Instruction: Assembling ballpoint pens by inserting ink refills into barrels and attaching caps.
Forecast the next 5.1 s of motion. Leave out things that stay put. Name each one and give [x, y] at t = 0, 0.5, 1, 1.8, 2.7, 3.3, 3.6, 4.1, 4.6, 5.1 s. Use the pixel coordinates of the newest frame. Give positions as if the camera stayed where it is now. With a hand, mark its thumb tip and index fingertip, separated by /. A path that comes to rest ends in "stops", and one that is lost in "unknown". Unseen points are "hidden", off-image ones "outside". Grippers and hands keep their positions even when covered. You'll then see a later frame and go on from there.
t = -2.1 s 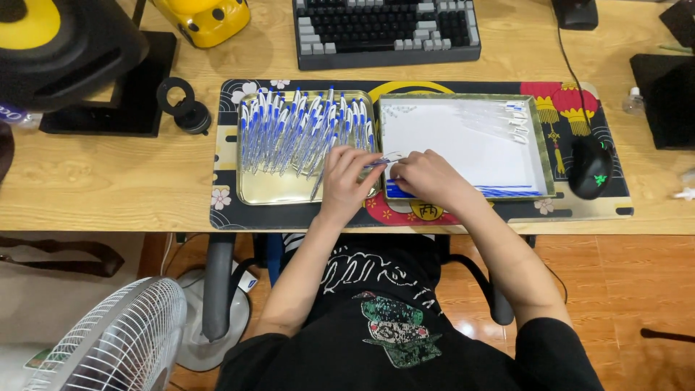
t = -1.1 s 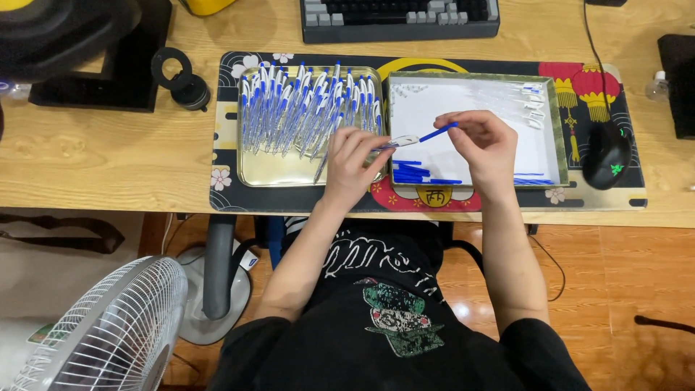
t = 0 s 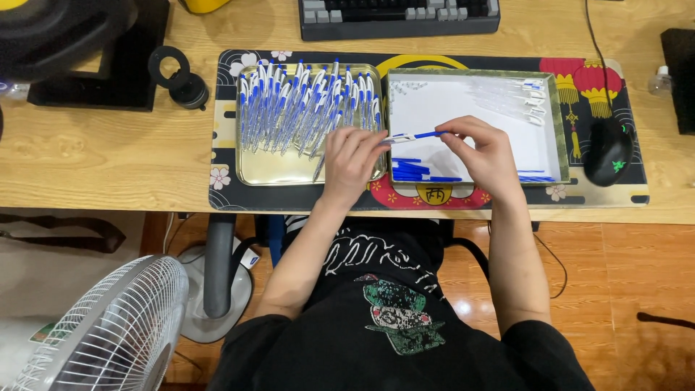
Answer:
clear pen barrel with white clip: [386, 141] [386, 142] [387, 140] [412, 147] [403, 136] [405, 150] [400, 134] hidden hidden hidden
blue pen plunger cap: [428, 135] [421, 137] [405, 137] [430, 146] [427, 134] [428, 151] [421, 131] hidden hidden hidden
left hand: [386, 146]/[385, 135] [389, 147]/[387, 128] [388, 148]/[381, 119] [393, 150]/[394, 140] [386, 141]/[381, 137] [396, 149]/[393, 144] [384, 139]/[381, 133] [280, 112]/[257, 100] [276, 108]/[266, 104] [396, 140]/[392, 112]
right hand: [442, 136]/[436, 131] [428, 141]/[422, 133] [422, 146]/[420, 134] [430, 152]/[429, 137] [454, 148]/[448, 131] [424, 156]/[423, 145] [429, 154]/[437, 126] [469, 142]/[462, 135] [499, 119]/[499, 108] [462, 124]/[466, 108]

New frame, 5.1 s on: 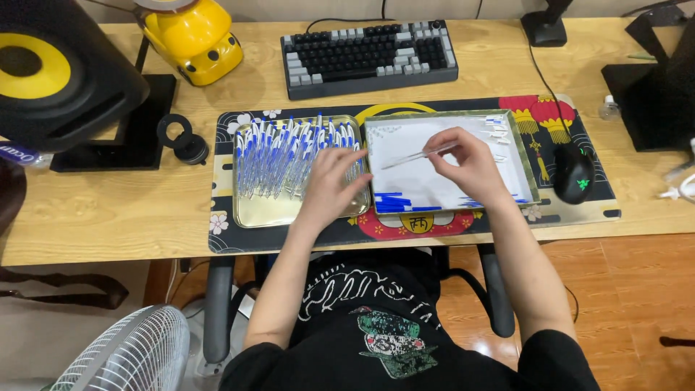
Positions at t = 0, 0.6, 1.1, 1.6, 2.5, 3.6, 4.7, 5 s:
clear pen barrel with white clip: [419, 155] [328, 155] [328, 153] [328, 154] [358, 161] stops
thin blue ink refill: hidden hidden hidden hidden hidden hidden [441, 169] [403, 169]
left hand: [372, 175]/[367, 153] [340, 152]/[336, 150] [344, 154]/[340, 151] [342, 155]/[338, 150] [360, 165]/[357, 147] [365, 166]/[368, 159] stops
right hand: [428, 158]/[429, 144] [376, 160]/[366, 134] [375, 155]/[371, 149] [379, 147]/[377, 140] [405, 151]/[406, 147] [481, 187]/[485, 188] [447, 168]/[438, 162] [413, 174]/[406, 165]

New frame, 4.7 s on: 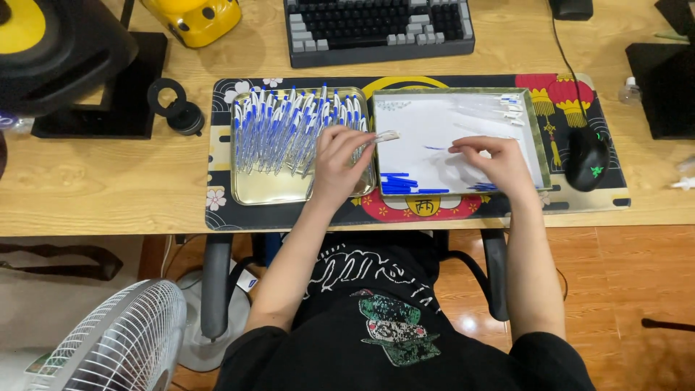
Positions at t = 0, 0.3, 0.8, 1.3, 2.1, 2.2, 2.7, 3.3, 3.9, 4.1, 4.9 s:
thin blue ink refill: [454, 150] [413, 148] [420, 150] [442, 133] [448, 120] [446, 120] [432, 124] hidden hidden hidden hidden
blue pen plunger cap: hidden hidden hidden hidden hidden hidden hidden hidden [403, 175] [403, 163] [419, 131]
right hand: [461, 150]/[451, 142] [424, 154]/[416, 144] [410, 152]/[412, 149] [451, 128]/[454, 125] [468, 114]/[467, 114] [463, 115]/[463, 113] [450, 118]/[452, 116] [405, 178]/[405, 172] [408, 179]/[407, 172] [413, 170]/[411, 163] [427, 139]/[427, 128]

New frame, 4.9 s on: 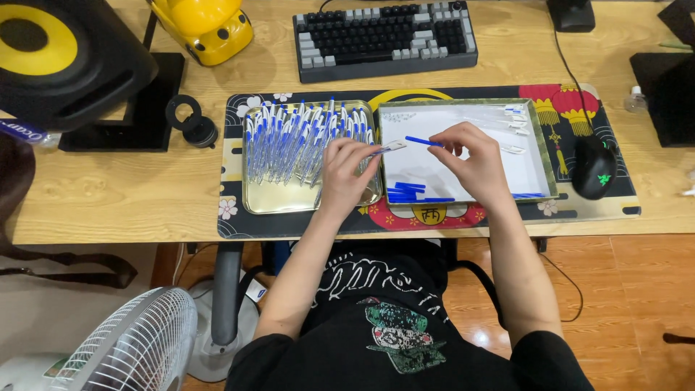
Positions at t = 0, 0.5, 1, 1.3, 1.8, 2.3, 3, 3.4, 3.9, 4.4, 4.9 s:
blue pen plunger cap: [424, 141] [438, 146] [430, 152] [413, 169] hidden hidden hidden [396, 171] [414, 157] [429, 152] [420, 152]
right hand: [431, 149]/[431, 138] [441, 153]/[435, 143] [429, 162]/[422, 153] [429, 155]/[424, 148] [390, 183]/[392, 173] [383, 179]/[386, 160] [387, 187]/[389, 174] [399, 168]/[396, 158] [409, 164]/[403, 155] [420, 154]/[416, 149] [418, 156]/[413, 149]

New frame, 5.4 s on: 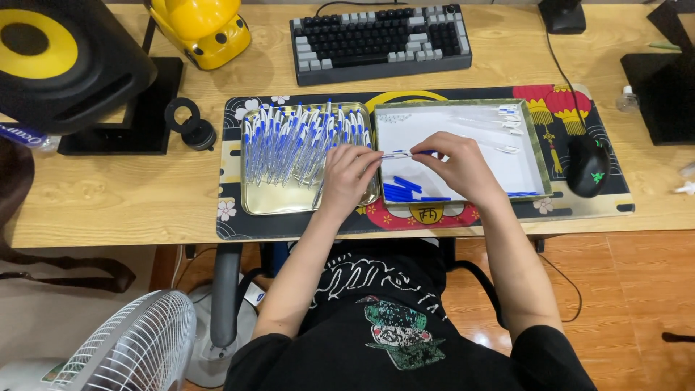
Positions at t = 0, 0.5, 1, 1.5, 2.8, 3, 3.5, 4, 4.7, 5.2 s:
blue pen plunger cap: [419, 152] [416, 140] [392, 151] [389, 143] [392, 145] [394, 147] [395, 151] [399, 148] hidden hidden
clear pen barrel with white clip: [491, 146] [491, 146] [491, 146] [491, 146] [491, 146] [491, 146] [491, 146] [491, 146] [491, 146] [466, 131]
left hand: [378, 162]/[381, 155] [372, 156]/[374, 148] [372, 157]/[375, 151] [373, 155]/[371, 144] [372, 154]/[375, 144] [375, 156]/[375, 146] [374, 157]/[377, 153] [375, 155]/[381, 150] [343, 125]/[338, 118] [388, 126]/[390, 123]
right hand: [418, 158]/[410, 150] [433, 154]/[430, 131] [410, 175]/[405, 151] [453, 165]/[444, 149] [621, 188]/[615, 179] [618, 185]/[615, 171] [419, 169]/[411, 148] [468, 172]/[462, 152] [510, 149]/[505, 143] [475, 142]/[469, 130]

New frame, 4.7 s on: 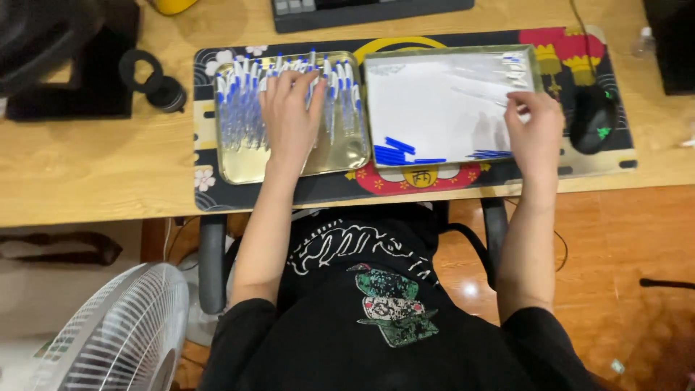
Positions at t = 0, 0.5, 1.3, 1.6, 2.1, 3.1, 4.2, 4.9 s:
clear pen barrel with white clip: [485, 97] [464, 85] [357, 57] [356, 95] [353, 104] [369, 88] [375, 101] [379, 102]
small metal spring: hidden hidden hidden hidden hidden [418, 91] [403, 95] hidden
left hand: [323, 82]/[318, 73] [376, 81]/[377, 77] [360, 68]/[367, 61] [383, 87]/[375, 83] [384, 99]/[357, 103] [385, 94]/[384, 70] [393, 99]/[389, 91] [394, 101]/[390, 90]
right hand: [512, 104]/[507, 97] [474, 97]/[467, 82] [404, 86]/[399, 76] [396, 77]/[395, 75] [400, 77]/[400, 76] [422, 95]/[416, 74] [401, 93]/[400, 87] [513, 151]/[519, 143]

